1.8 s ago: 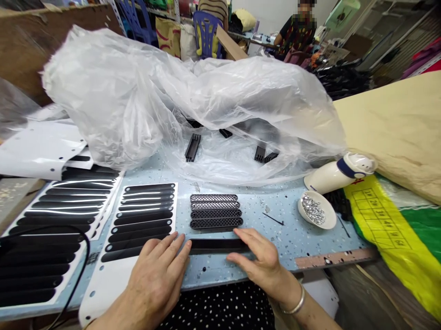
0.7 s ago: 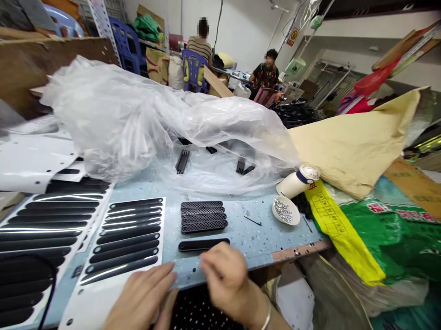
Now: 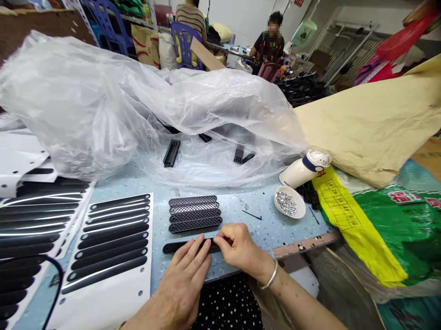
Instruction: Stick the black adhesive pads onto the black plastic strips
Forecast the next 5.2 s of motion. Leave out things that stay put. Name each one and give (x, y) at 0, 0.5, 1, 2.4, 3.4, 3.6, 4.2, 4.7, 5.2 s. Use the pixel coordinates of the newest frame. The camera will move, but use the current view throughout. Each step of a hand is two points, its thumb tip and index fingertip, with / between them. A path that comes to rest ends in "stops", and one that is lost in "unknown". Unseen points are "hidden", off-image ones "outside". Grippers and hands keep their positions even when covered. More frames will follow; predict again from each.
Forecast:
white backing sheet of black pads: (110, 257) (110, 257) (125, 270) (99, 304) (86, 251) stops
black plastic strip: (196, 225) (196, 225) (196, 225) (196, 225) (196, 225) (196, 225) (196, 225) (193, 231) (191, 233)
black adhesive pad: hidden hidden hidden outside (200, 237) (185, 255) (193, 233) (214, 227) (203, 225)
left hand: (194, 280)/(215, 259) (155, 297)/(166, 276) outside outside (84, 240)/(71, 224) (172, 251)/(172, 263) (169, 230)/(172, 230) (168, 237)/(170, 234) (165, 240)/(168, 238)
right hand: (215, 237)/(221, 251) (199, 287)/(196, 303) outside (90, 316)/outside (188, 239)/(188, 236) (173, 263)/(171, 261) (213, 234)/(204, 229) (218, 228)/(212, 226) (212, 225)/(204, 224)

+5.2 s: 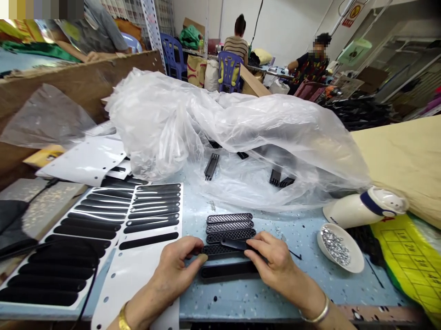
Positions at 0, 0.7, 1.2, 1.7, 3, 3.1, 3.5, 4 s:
black adhesive pad: (241, 247) (236, 251) (226, 251) stops
left hand: (204, 253)/(206, 251) (206, 254)/(209, 246) (195, 256)/(208, 239) (194, 269)/(206, 244) (193, 270)/(214, 246) (192, 271)/(214, 246) (185, 271)/(205, 246) (189, 277)/(212, 249)
right hand: (250, 249)/(242, 246) (251, 255)/(241, 251) (239, 256)/(231, 254) (238, 257)/(231, 258) (238, 256)/(236, 266) (238, 256)/(237, 267) (237, 257)/(237, 268) (238, 254)/(232, 253)

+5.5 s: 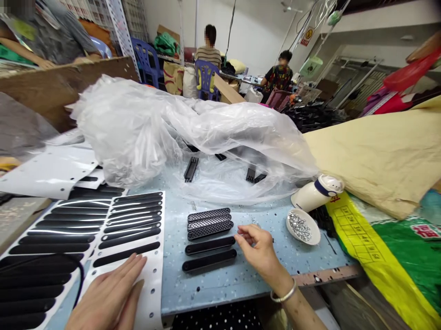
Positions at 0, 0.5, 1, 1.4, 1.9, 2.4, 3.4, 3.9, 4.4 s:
white backing sheet of black pads: (127, 254) (129, 281) (113, 327) outside (120, 322) (122, 294) (124, 253) stops
black plastic strip: (209, 261) (209, 261) (209, 261) (209, 261) (209, 261) (209, 261) (209, 261) (209, 265) (206, 271)
black adhesive pad: hidden hidden outside outside (126, 326) (238, 212) (241, 238) (217, 256) (217, 260)
left hand: (136, 286)/(149, 259) outside/(125, 314) outside outside outside unknown
right hand: (236, 236)/(233, 233) (215, 255)/(206, 251) outside outside outside (238, 221)/(237, 210) (233, 236)/(228, 235) (233, 258)/(227, 253) (230, 270)/(224, 261)

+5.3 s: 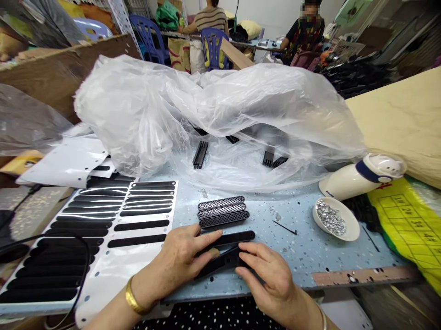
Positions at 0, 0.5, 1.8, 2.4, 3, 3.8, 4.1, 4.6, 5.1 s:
black plastic strip: (220, 263) (224, 263) (219, 267) (224, 253) stops
black adhesive pad: (231, 253) (232, 251) (231, 255) (263, 247) (263, 231) (240, 224) (229, 217) (276, 196) (237, 220)
left hand: (215, 249)/(222, 233) (219, 246)/(228, 234) (214, 246)/(223, 245) (198, 266)/(203, 239) (195, 250)/(196, 230) (202, 227)/(203, 229) (214, 222)/(209, 230) (187, 217)/(187, 219) (198, 233)/(201, 240)
right hand: (244, 267)/(237, 257) (244, 268)/(236, 257) (245, 269)/(236, 256) (261, 250)/(256, 242) (258, 230)/(253, 225) (243, 226)/(237, 221) (234, 221)/(229, 213) (276, 204)/(277, 201) (243, 222)/(239, 216)

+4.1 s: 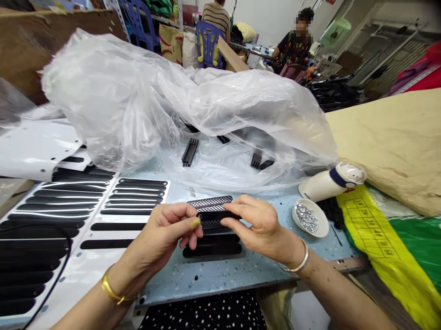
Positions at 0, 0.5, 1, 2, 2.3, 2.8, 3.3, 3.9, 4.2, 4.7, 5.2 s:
black adhesive pad: (219, 216) (262, 197) (226, 220) (209, 226) stops
left hand: (204, 222)/(199, 230) (175, 217)/(175, 218) (186, 233)/(187, 239) (184, 232)/(191, 226) (180, 232)/(188, 220) (183, 230)/(190, 217) (183, 231)/(191, 218) (183, 231)/(195, 225) stops
right hand: (224, 220)/(219, 213) (263, 204)/(263, 202) (231, 221)/(228, 216) (214, 226)/(210, 226) (214, 227)/(210, 225) (215, 228)/(211, 226) (214, 227)/(209, 226) (213, 227)/(209, 225) (218, 227)/(213, 220) stops

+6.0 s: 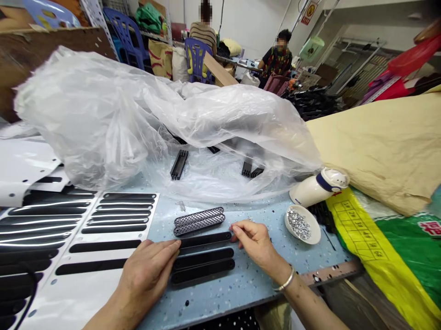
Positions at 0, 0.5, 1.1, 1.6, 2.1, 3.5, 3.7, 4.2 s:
white backing sheet of black pads: (100, 258) (100, 258) outside outside outside (80, 242) (97, 248) (49, 264)
black adhesive pad: hidden hidden hidden outside outside (212, 270) (233, 255) (204, 263)
left hand: (175, 250)/(185, 245) (145, 261)/(158, 247) outside outside outside (33, 238)/(36, 240) (52, 244)/(42, 221) (192, 265)/(194, 263)
right hand: (235, 227)/(230, 235) (233, 238)/(225, 238) outside outside outside/(79, 327) (222, 270)/(221, 260) (223, 260)/(222, 252) (209, 268)/(204, 260)

